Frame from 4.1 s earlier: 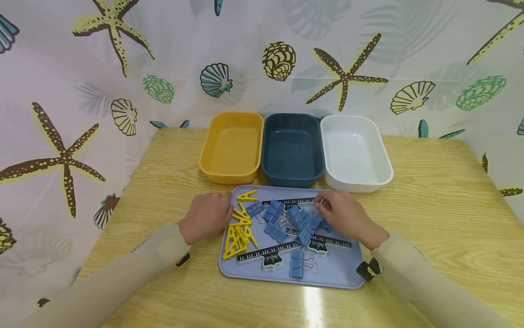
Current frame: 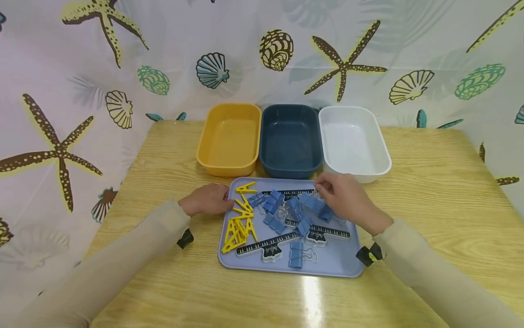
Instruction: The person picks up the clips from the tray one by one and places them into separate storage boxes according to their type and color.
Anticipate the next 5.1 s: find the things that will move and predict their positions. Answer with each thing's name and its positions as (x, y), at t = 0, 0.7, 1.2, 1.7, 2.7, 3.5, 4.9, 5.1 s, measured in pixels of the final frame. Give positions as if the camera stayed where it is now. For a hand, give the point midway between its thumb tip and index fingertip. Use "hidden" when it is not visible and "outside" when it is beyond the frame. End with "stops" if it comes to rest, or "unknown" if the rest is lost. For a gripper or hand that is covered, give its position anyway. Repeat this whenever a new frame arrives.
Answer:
blue binder clip: (312, 202) (311, 201) (311, 202) (310, 200) (309, 197) (308, 191) (306, 185) (305, 183)
right hand: (315, 186) (313, 187) (314, 187) (314, 191) (311, 186) (311, 181) (307, 174) (307, 172)

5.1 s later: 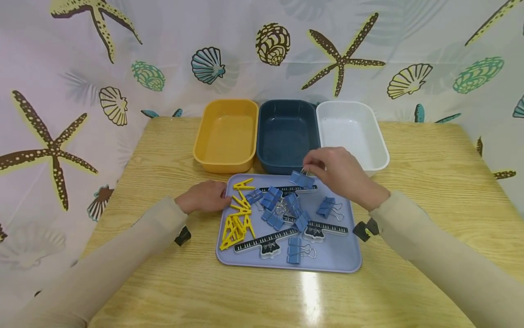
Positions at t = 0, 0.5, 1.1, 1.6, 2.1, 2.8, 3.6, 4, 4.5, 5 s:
blue binder clip: (302, 179) (299, 178) (297, 175) (297, 172) (296, 170) (295, 167) (296, 165) stops
right hand: (304, 169) (301, 168) (299, 165) (298, 161) (297, 157) (297, 154) (298, 152) stops

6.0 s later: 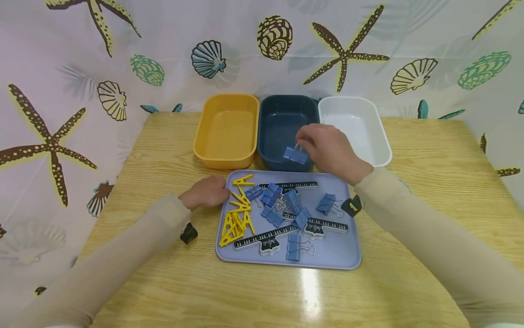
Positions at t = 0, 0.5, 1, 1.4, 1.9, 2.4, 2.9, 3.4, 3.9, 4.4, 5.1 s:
blue binder clip: (296, 156) (294, 154) (295, 152) (295, 152) (294, 151) (292, 149) (287, 151) (286, 151) (283, 152) (281, 153) (278, 155)
right hand: (298, 142) (297, 141) (297, 139) (297, 139) (296, 139) (293, 138) (288, 139) (287, 139) (285, 141) (282, 143) (280, 145)

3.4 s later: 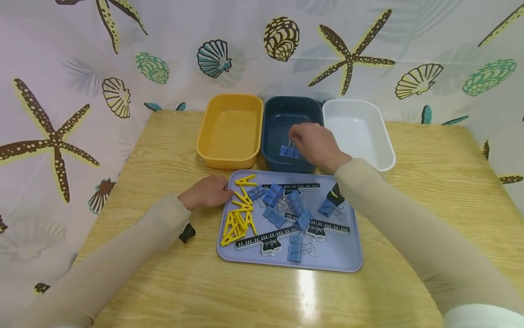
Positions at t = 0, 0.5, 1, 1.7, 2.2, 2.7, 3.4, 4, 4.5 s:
blue binder clip: (290, 152) (287, 153) (284, 154) (282, 156) stops
right hand: (291, 140) (289, 143) (286, 145) stops

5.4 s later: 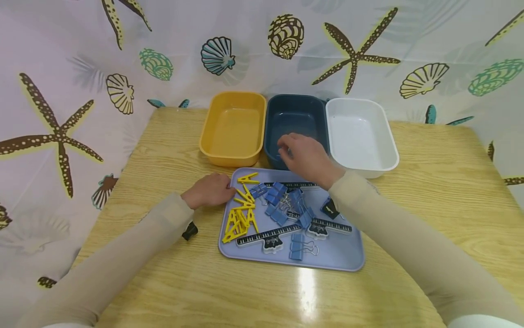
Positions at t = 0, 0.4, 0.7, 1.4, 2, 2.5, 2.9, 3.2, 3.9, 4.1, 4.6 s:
right hand: (280, 150) (277, 154) (274, 159) (266, 174) (263, 190) (262, 194) (263, 193) (264, 191) (264, 190) (263, 188) (262, 184)

